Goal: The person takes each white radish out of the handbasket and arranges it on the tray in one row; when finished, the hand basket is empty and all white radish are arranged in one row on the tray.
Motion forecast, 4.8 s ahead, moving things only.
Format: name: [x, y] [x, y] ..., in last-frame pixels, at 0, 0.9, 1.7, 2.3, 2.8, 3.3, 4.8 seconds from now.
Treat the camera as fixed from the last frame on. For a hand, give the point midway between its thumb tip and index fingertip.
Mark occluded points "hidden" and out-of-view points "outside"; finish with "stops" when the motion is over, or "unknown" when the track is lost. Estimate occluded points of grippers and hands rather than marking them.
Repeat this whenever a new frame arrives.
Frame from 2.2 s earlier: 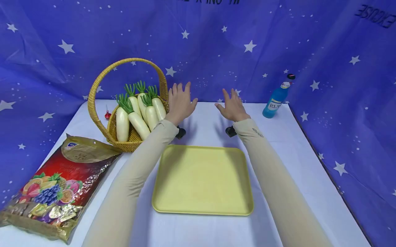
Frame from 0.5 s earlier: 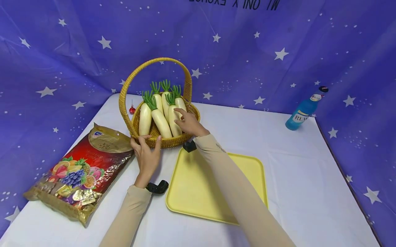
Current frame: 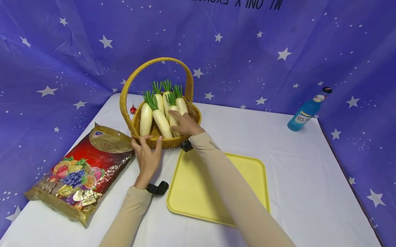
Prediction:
white radish with green top: [174, 119] [174, 117] [176, 116] [183, 131] [188, 170] [183, 184] [183, 185]
right hand: [167, 119] [169, 117] [175, 108] [187, 123] [191, 161] [183, 174] [184, 149]

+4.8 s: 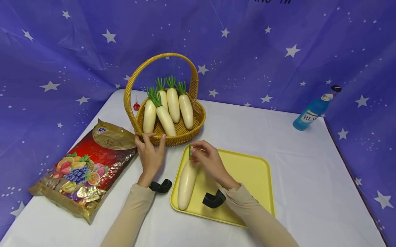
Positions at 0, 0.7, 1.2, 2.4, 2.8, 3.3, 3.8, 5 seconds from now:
white radish with green top: [166, 121] [166, 121] [166, 120] [164, 118] [166, 114] [178, 109] [211, 156] [200, 189]
right hand: [189, 147] [171, 108] [161, 115] [160, 121] [163, 115] [177, 103] [210, 151] [201, 188]

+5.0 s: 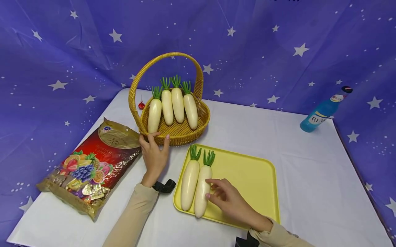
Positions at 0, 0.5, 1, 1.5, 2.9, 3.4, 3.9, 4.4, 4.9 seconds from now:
white radish with green top: [203, 190] [201, 189] [208, 197] stops
right hand: [205, 189] [200, 194] [195, 148] [188, 109] [184, 109] [184, 110] [186, 111] [183, 107] [191, 104]

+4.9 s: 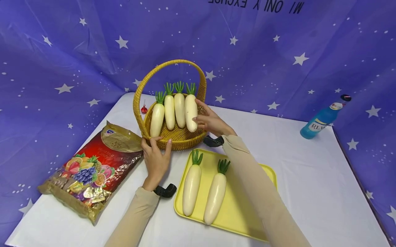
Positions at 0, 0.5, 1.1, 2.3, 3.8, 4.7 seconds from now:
white radish with green top: [191, 113] [232, 151] [232, 199] [221, 197] stops
right hand: [193, 109] [235, 149] [233, 198] [226, 183] [187, 102] [180, 102]

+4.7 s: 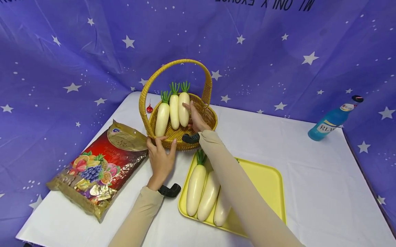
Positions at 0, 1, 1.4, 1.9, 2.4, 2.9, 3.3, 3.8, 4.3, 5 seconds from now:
white radish with green top: [184, 109] [184, 106] [196, 112] [254, 163] [250, 201] [248, 201] [247, 202] [253, 207] stops
right hand: [185, 102] [185, 104] [199, 111] [253, 167] [246, 205] [244, 204] [243, 191] [225, 160] [193, 119] [183, 100]

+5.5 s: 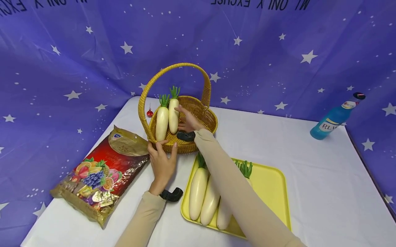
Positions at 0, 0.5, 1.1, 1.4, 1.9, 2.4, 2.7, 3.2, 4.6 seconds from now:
white radish with green top: [174, 115] [174, 118] [173, 117] [181, 119] [242, 153] [269, 209] [264, 209] [263, 208] [264, 194]
white radish with green top: [162, 123] [162, 123] [162, 123] [162, 123] [162, 123] [162, 123] [162, 123] [162, 123] [173, 129]
right hand: [175, 107] [172, 108] [172, 113] [181, 116] [243, 155] [268, 207] [266, 212] [266, 211] [177, 119]

